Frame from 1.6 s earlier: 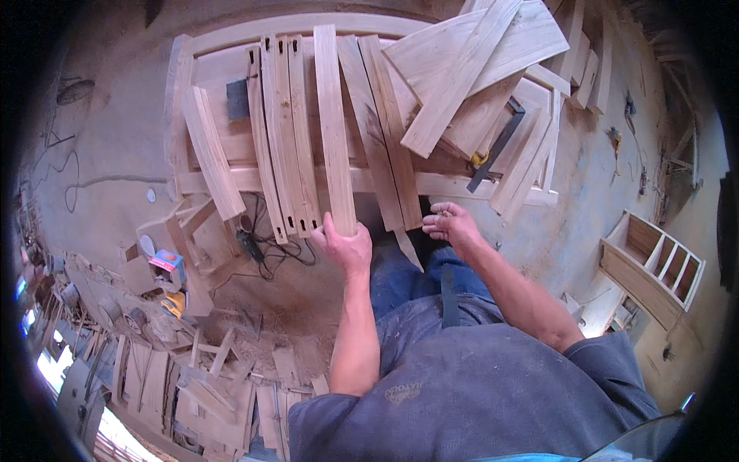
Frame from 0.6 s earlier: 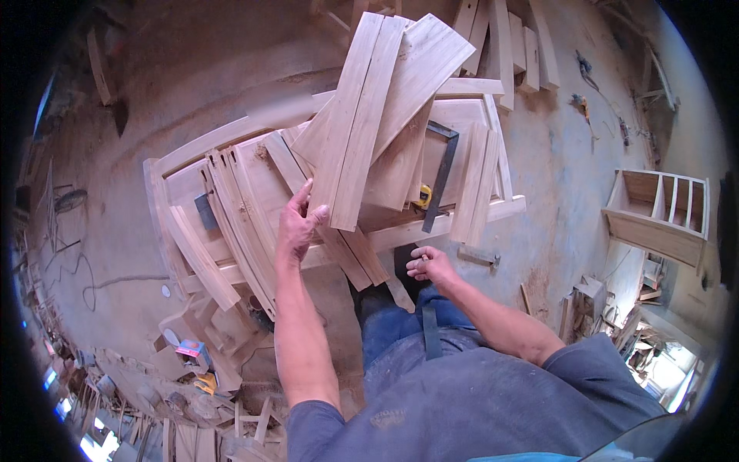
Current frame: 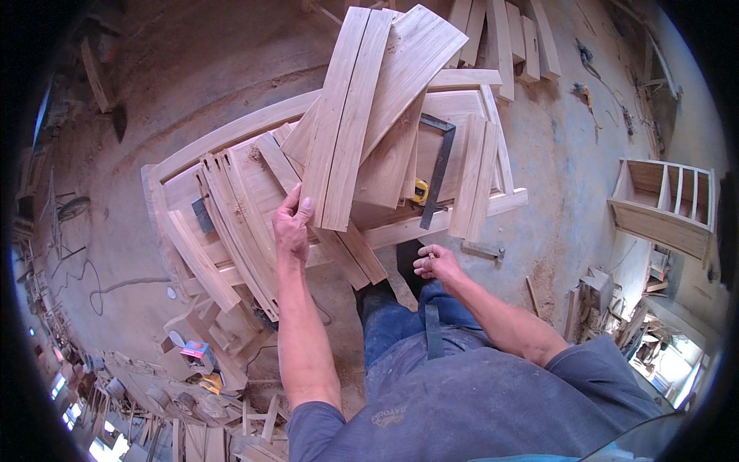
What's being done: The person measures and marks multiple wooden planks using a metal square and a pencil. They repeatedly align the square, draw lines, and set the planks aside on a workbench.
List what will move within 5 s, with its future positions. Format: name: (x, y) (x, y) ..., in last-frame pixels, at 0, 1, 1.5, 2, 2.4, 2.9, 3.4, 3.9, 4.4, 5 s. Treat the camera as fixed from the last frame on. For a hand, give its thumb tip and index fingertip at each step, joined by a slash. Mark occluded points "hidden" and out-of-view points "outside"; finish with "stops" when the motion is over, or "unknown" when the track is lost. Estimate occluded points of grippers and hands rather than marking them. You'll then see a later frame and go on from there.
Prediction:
pale curved mortised plank: (335, 115) (309, 123) (303, 119) (303, 129) (314, 134) (327, 153) (318, 171) stops
curved mortised wooden plank: (254, 222) (254, 222) (254, 222) (254, 222) (254, 222) (254, 222) (254, 222) (273, 233) (284, 223) (290, 230)
left hand: (310, 197)/(304, 181) (288, 216)/(303, 218) (283, 224)/(295, 225) (284, 223)/(301, 219) (285, 218)/(301, 206) (327, 206)/(325, 194) (300, 301)/(303, 293) (310, 302)/(334, 291) (343, 296)/(325, 292) (339, 292)/(333, 280)
right hand: (421, 261)/(419, 253) (420, 263)/(418, 255) (411, 267)/(409, 260) (418, 267)/(416, 260) (419, 268)/(418, 261) (421, 271)/(419, 263) (399, 275)/(398, 267) (388, 276)/(385, 267) (392, 275)/(389, 267) (398, 279)/(396, 270)

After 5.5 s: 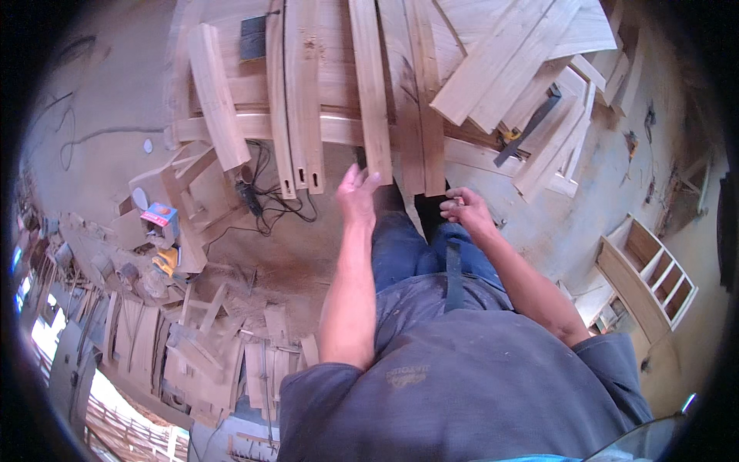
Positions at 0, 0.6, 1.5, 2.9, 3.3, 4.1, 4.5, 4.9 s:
curved mortised wooden plank: (369, 87) (366, 69) stops
knotty mortised wooden plank: (312, 90) (327, 85) (332, 81) stops
light streaked mortised plank: (278, 98) (278, 98) (278, 98) (280, 92) (288, 84) (281, 97) (291, 71) (485, 2)
red and white pencil: (450, 200) (451, 200) (451, 198) (458, 201) (455, 203) (439, 196) (429, 196) (451, 187)
left hand: (379, 173)/(353, 165) (326, 189)/(307, 183) (323, 175)/(328, 167) (275, 190)/(297, 179) (283, 190)/(274, 182) (288, 209)/(273, 189) (293, 196)/(284, 163) (400, 99)/(397, 67)
right hand: (447, 205)/(445, 195) (447, 206)/(445, 195) (449, 203)/(447, 192) (453, 206)/(451, 196) (450, 208)/(448, 197) (436, 204)/(432, 192) (424, 200)/(421, 192) (449, 189)/(443, 176)

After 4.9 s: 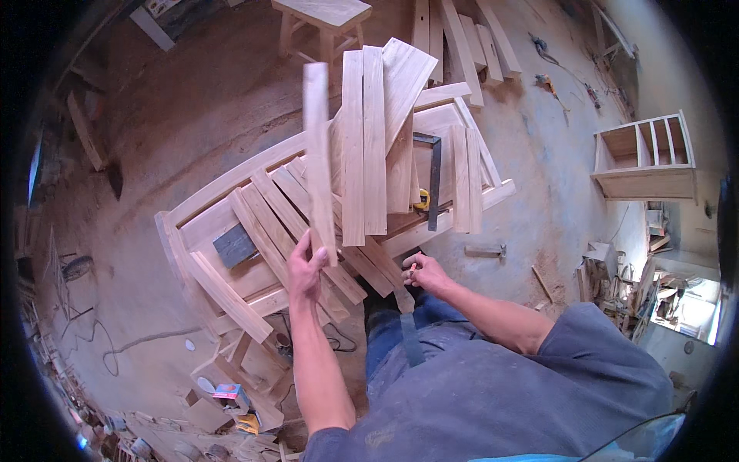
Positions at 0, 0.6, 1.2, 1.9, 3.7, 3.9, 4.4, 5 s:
curved mortised wooden plank: (298, 229) (298, 229) (298, 229) (298, 229) (298, 229) (298, 229) (303, 242) (306, 248)
light streaked mortised plank: (319, 162) (353, 153) (372, 173) stops
plank with dark stain: (337, 240) (337, 240) (337, 240) (332, 232) (268, 295) (256, 270) (252, 264) (252, 264)
red and white pencil: (411, 270) (438, 238) (414, 271) (422, 273) hidden (378, 286) (372, 299) (379, 301)
left hand: (325, 251)/(315, 229) (376, 224)/(358, 205) (366, 288)/(353, 285) (383, 286)/(382, 281) (289, 296)/(273, 294) (270, 277)/(252, 271) (316, 255)/(306, 248) (294, 259)/(317, 240)
right hand: (409, 272)/(401, 267) (433, 238)/(430, 232) (407, 277)/(407, 271) (417, 274)/(418, 268) (381, 296)/(381, 286) (372, 297)/(376, 283) (358, 312)/(360, 298) (368, 336)/(371, 295)

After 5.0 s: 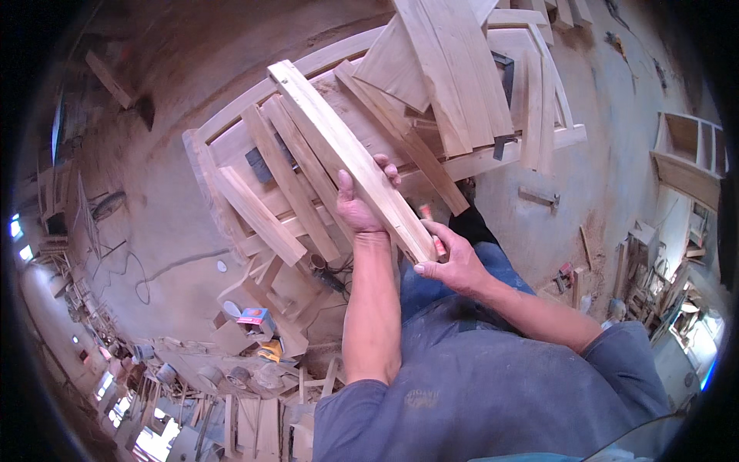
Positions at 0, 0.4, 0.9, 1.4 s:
curved mortised wooden plank: (352, 159) (368, 154) (400, 115) (414, 104)
red and white pencil: (433, 231) (459, 216) hidden hidden
left hand: (337, 172)/(366, 152) (343, 151)/(380, 132) (383, 120)/(393, 103) (415, 131)/(388, 108)
right hand: (416, 272)/(424, 223) (439, 264)/(449, 213) (472, 226)/(442, 206) (472, 200)/(438, 192)

